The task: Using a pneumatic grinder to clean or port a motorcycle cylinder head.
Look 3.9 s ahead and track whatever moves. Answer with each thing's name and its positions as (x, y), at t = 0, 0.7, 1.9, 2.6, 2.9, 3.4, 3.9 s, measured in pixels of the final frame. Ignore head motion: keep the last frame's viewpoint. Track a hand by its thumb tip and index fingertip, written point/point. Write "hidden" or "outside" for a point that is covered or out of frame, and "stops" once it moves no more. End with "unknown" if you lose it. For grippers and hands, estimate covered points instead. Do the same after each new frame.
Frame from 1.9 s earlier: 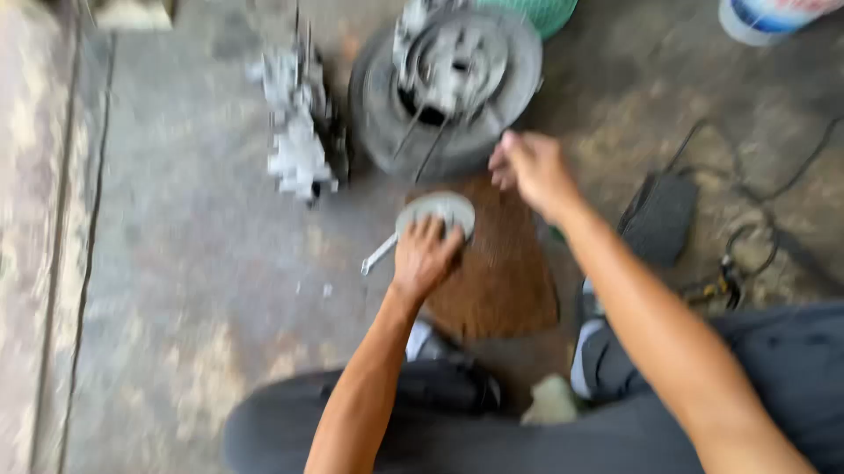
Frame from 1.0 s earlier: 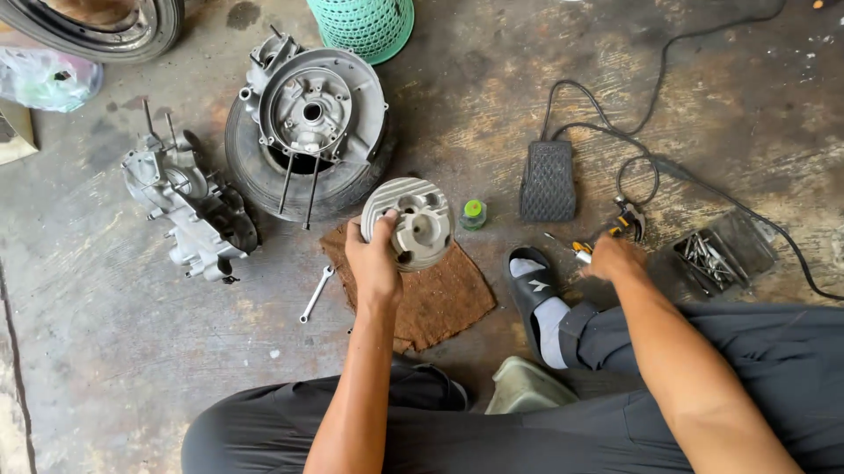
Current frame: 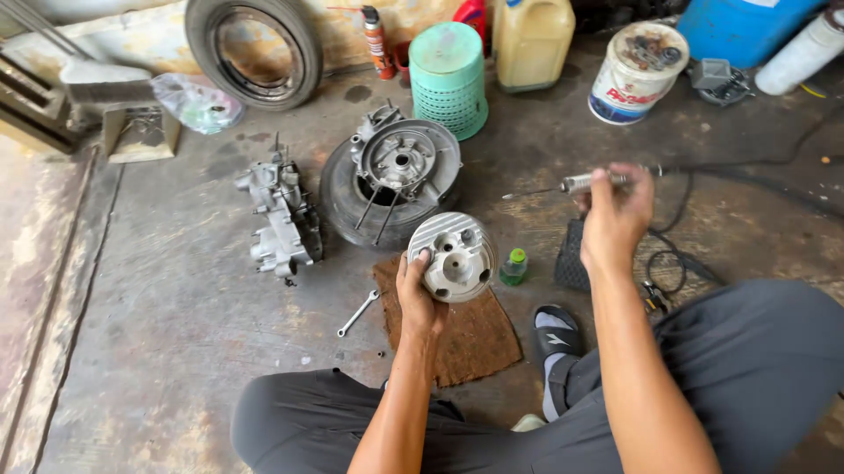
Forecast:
finned aluminum cylinder head: (451, 257) (435, 259) (431, 264) (447, 284) (437, 265) stops
silver grinder handpiece with black flexible shaft: (604, 178) (550, 191) (504, 210) (562, 277) (558, 265) (553, 254) (534, 251)
left hand: (421, 259)/(427, 244) (384, 267)/(417, 240) (390, 272)/(422, 243) (401, 290)/(438, 258) (392, 273)/(425, 240) (399, 270)/(435, 244) (397, 266)/(435, 241)
right hand: (595, 178)/(614, 168) (554, 201)/(587, 151) (508, 241)/(512, 208) (560, 279)/(553, 251) (549, 293)/(549, 248) (555, 278)/(549, 248) (529, 281)/(532, 243)

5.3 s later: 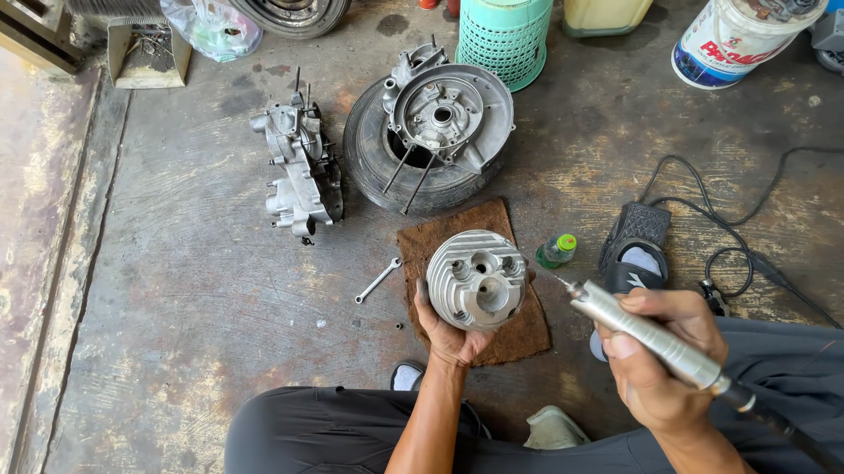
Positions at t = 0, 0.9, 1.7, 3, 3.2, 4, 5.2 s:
finned aluminum cylinder head: (477, 279) (478, 286) (485, 278) (484, 269) (482, 269) (472, 266) (446, 263)
silver grinder handpiece with black flexible shaft: (646, 334) (605, 368) (599, 335) (603, 327) (604, 326) (604, 323) (590, 350)
left hand: (421, 284)/(469, 251) (429, 294)/(468, 266) (431, 277)/(472, 252) (488, 295)/(455, 259) (485, 294)/(452, 256) (476, 289)/(443, 257) (429, 282)/(409, 251)
right hand: (619, 343)/(635, 305) (564, 360)/(577, 332) (566, 334)/(579, 298) (569, 327)/(584, 290) (573, 325)/(587, 289) (573, 323)/(588, 286) (557, 349)/(565, 317)

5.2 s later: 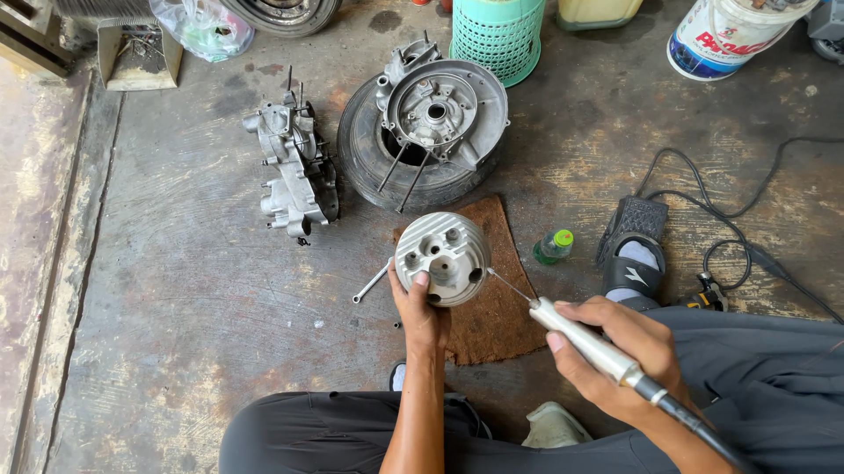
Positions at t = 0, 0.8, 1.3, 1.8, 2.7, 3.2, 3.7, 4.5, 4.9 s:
finned aluminum cylinder head: (442, 258) (447, 265) (446, 264) (460, 269) (515, 313) (454, 277) (459, 278) (467, 282) (470, 283)
silver grinder handpiece with black flexible shaft: (587, 342) (542, 336) (542, 333) (598, 297) (563, 260) (555, 353) (522, 334) (511, 336) (510, 337)
left hand: (426, 278)/(405, 247) (419, 270)/(414, 251) (419, 273)/(414, 252) (442, 289)/(427, 251) (494, 306)/(495, 285) (419, 277)/(429, 272) (429, 284)/(433, 281) (432, 287)/(440, 280) (435, 286)/(444, 287)
right hand: (553, 343)/(562, 310) (521, 344)/(521, 311) (519, 341)/(519, 308) (568, 296)/(584, 267) (537, 260)/(549, 235) (522, 356)/(531, 316) (501, 341)/(502, 303) (493, 341)/(493, 303) (493, 342)/(495, 303)

